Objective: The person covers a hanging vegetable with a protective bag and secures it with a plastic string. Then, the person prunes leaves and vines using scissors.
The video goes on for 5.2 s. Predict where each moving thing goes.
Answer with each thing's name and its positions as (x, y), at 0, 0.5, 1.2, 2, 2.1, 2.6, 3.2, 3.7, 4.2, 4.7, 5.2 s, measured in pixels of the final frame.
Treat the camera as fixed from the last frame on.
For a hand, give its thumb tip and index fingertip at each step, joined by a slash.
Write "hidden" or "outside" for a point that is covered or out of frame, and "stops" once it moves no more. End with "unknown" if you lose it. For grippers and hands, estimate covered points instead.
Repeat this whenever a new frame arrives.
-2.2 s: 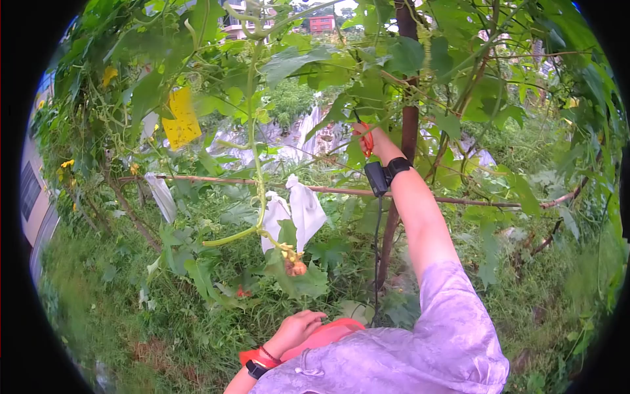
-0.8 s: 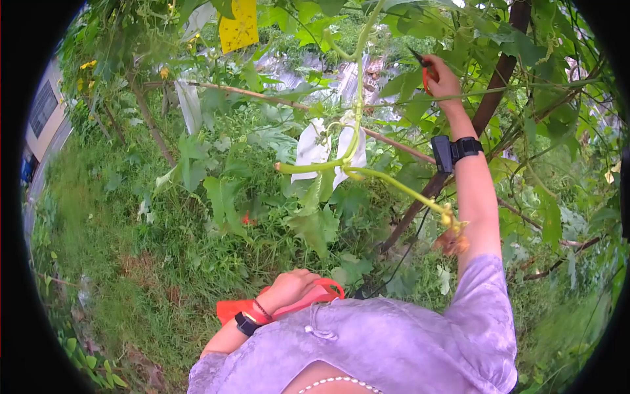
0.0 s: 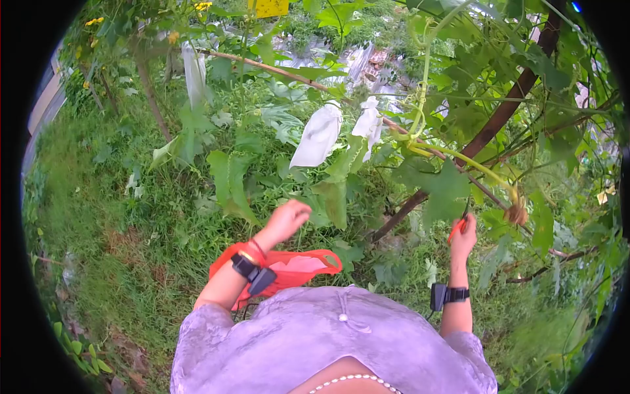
red-handled scissors: (460, 224) (426, 259) (403, 271) (400, 284) (398, 285) (427, 299) outside (544, 388) (443, 388) outside outside
red plastic bag: (290, 268) (303, 216) (275, 218) (272, 225) (279, 215) (328, 252) (443, 321) (449, 335) (493, 354) (524, 359) (502, 267)
long vine shoot with tendrils: hidden hidden hidden hidden hidden (568, 345) (568, 345) (568, 345) (568, 345) (589, 331) (575, 188)
left hand: (307, 218)/(309, 211) (312, 146)/(293, 132) (304, 137)/(308, 138) (289, 141)/(292, 139) (294, 152)/(296, 151) (371, 230)/(373, 231) (476, 301)/(477, 303) (473, 322)/(474, 324) (522, 345)/(535, 349) (571, 326)/(582, 331) (561, 198)/(559, 193)
right hand: (457, 221)/(466, 214) (427, 258)/(431, 249) (399, 271)/(403, 261) (397, 285)/(399, 272) (397, 287)/(399, 274) (422, 298)/(432, 292) (529, 385)/(532, 392) (553, 378)/(548, 380) (453, 385)/(447, 383) outside outside

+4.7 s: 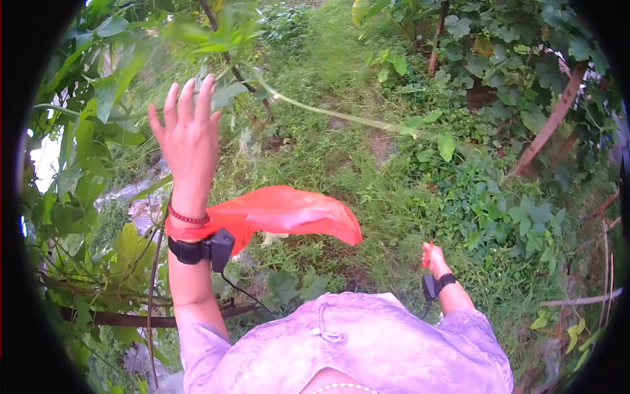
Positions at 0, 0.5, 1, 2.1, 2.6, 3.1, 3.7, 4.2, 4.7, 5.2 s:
red-handled scissors: (427, 253) (437, 246) (408, 191) (239, 56) (238, 33) (189, 21) (144, 29) (150, 29) (137, 24) (190, 23)
red plastic bag: (281, 215) (211, 230) (200, 226) (241, 156) (259, 81) (231, 72) (221, 101) (224, 101) (233, 94) (226, 96)
long vine shoot with tendrils: (212, 54) (100, 169) (114, 194) (180, 213) hidden hidden hidden hidden hidden hidden
large green leaf: hidden hidden hidden hidden (157, 6) (157, 6) (157, 6) (157, 6) (145, 18) (170, 20)
left hand: (213, 117)/(209, 81) (115, 188)/(114, 189) (133, 209)/(127, 201) (183, 193)/(169, 206) (202, 80)/(199, 77) (194, 73)/(192, 68) (186, 110)/(184, 108) (196, 110)/(194, 109) (204, 107)/(202, 106) (197, 105)/(195, 103)
right hand: (424, 243)/(424, 247) (433, 236)/(434, 240) (406, 182)/(408, 185) (235, 60)/(230, 60) (235, 34)/(231, 38) (186, 15)/(184, 24) (139, 23)/(136, 34) (147, 30)/(146, 30) (136, 27)/(137, 19) (189, 27)/(187, 19)

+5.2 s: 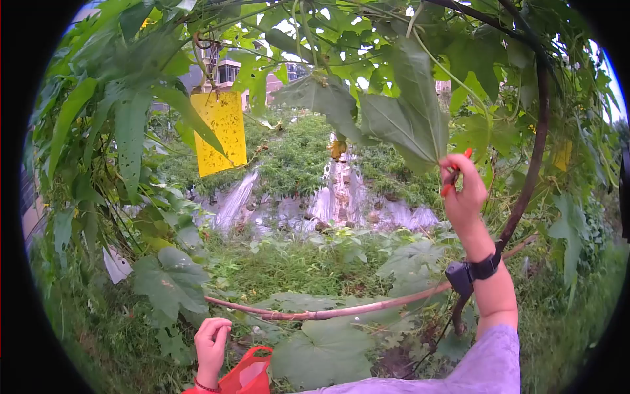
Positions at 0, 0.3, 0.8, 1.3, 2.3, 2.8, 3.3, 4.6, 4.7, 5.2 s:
red-handled scissors: (454, 174) (429, 259) (433, 307) (415, 106) (372, 170) (333, 158) (297, 135) (395, 149) (385, 135) (362, 83)
red plastic bag: (246, 375) (240, 356) (241, 326) (238, 320) (219, 320) (253, 255) (247, 259) (263, 249) (263, 245) (255, 239)
large green leaf: (408, 113) (419, 208) (413, 286) (395, 295) stops
gray-green blemished leaf: (320, 98) (320, 98) (320, 98) (316, 102) (276, 297) (276, 297) hidden hidden hidden hidden
light green pointed leaf: hidden hidden hidden (257, 77) (257, 77) (258, 64) (268, 149) hidden hidden hidden
left hand: (224, 328)/(227, 325) (234, 269)/(236, 255) (316, 121)/(303, 129) (308, 115)/(312, 120) (283, 181)/(281, 157) (274, 83)/(246, 65) (267, 120)/(270, 121) (264, 87)/(264, 63) (262, 86)/(259, 62) (253, 87)/(259, 71)
right hand: (448, 177)/(450, 157) (425, 261)/(422, 251) (434, 311)/(428, 300) (400, 118)/(410, 107) (357, 189)/(371, 174) (314, 169)/(334, 159) (276, 140)/(300, 141) (389, 155)/(403, 144) (383, 142)/(396, 133) (364, 85)/(370, 77)

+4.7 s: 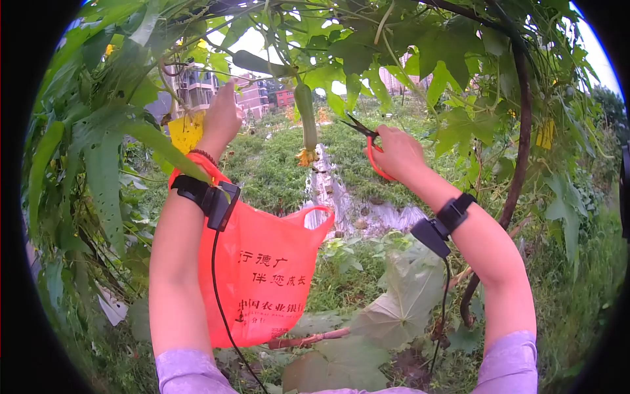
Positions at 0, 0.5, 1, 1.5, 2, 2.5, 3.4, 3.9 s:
red-handled scissors: (372, 143) (341, 91) (352, 102) (337, 95) (335, 88) (365, 127) (330, 80) (354, 116)
red plastic bag: (261, 274) (251, 269) (253, 273) (252, 269) (253, 268) (258, 259) (256, 255) (257, 265)
vine with young gourds: (303, 98) (311, 103) (317, 103) (312, 101) (316, 98) (320, 94) stops
left hand: (237, 106)/(232, 80) (229, 108)/(233, 90) (235, 112)/(243, 96) (230, 114)/(240, 99) (231, 117)/(240, 101) (239, 111)/(246, 96) (239, 115)/(244, 97) (237, 114)/(246, 91)
right hand: (371, 151)/(383, 140) (344, 93)/(349, 84) (356, 106)/(361, 101) (340, 96)/(350, 89) (338, 88)/(344, 90) (368, 126)/(373, 127) (331, 83)/(337, 79) (347, 120)/(360, 114)

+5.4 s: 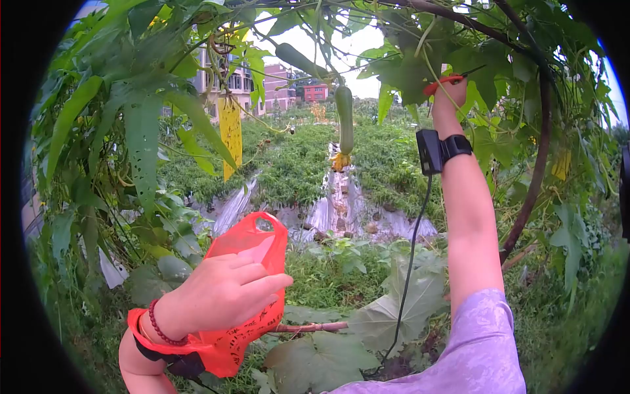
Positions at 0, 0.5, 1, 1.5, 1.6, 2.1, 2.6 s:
red-handled scissors: (449, 80) (454, 199) (429, 106) (430, 94) (431, 92) (431, 142) (444, 225)
red plastic bag: (246, 271) (234, 285) (232, 295) (225, 310) (224, 309) (229, 315) (227, 314)
dark green lobed leaf: (408, 71) (433, 232) (434, 272) stops
bright green lobed leaf: hidden (395, 78) (395, 78) (395, 78) (392, 77) (405, 135) hidden
left hand: (269, 297)/(283, 282) (290, 328)/(301, 317) (277, 355)/(289, 343) (244, 360)/(249, 349) (246, 360)/(251, 349) (241, 362)/(245, 349) (250, 358)/(256, 346)
right hand: (443, 79)/(451, 78) (451, 197)/(458, 190) (419, 108)/(437, 96) (428, 92)/(439, 89) (434, 89)/(439, 87) (434, 140)/(440, 142) (439, 232)/(445, 220)

